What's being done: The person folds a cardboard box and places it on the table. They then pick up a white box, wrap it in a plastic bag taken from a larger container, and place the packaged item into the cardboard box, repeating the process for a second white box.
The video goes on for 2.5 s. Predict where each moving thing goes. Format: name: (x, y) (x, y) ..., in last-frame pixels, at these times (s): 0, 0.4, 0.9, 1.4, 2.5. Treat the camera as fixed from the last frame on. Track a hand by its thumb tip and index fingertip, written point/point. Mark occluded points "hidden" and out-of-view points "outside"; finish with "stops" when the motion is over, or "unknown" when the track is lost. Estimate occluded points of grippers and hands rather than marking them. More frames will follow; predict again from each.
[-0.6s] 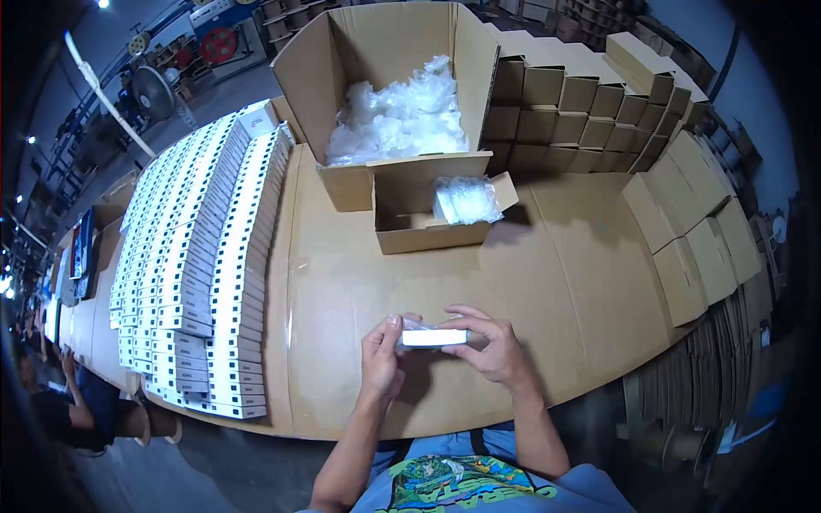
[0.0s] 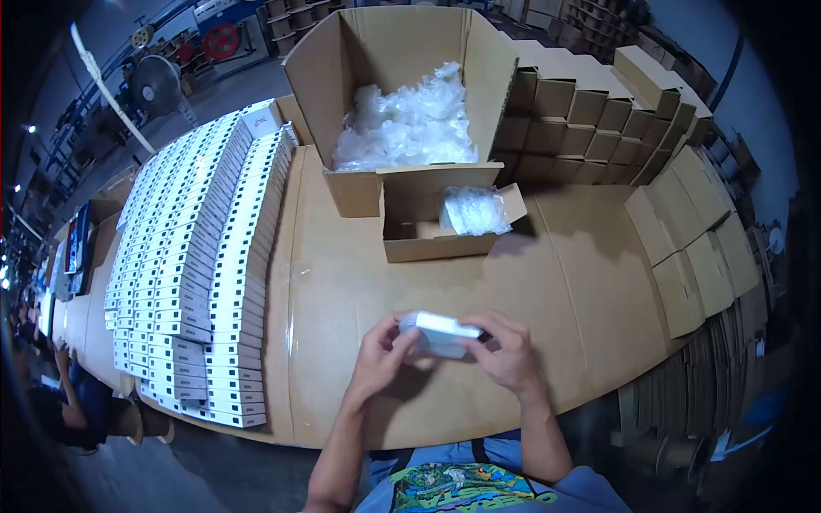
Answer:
white box in a clear plastic bag: (439, 333) (484, 225) (444, 206) (444, 212) (436, 214)
left hand: (415, 332)/(417, 320) (439, 235)/(428, 221) (427, 267)/(434, 253) (342, 184)/(341, 179) (255, 127)/(250, 119)
right hand: (460, 342)/(463, 324) (502, 256)/(513, 250) (451, 232)/(459, 217) (447, 227)/(454, 220) (443, 256)/(461, 219)

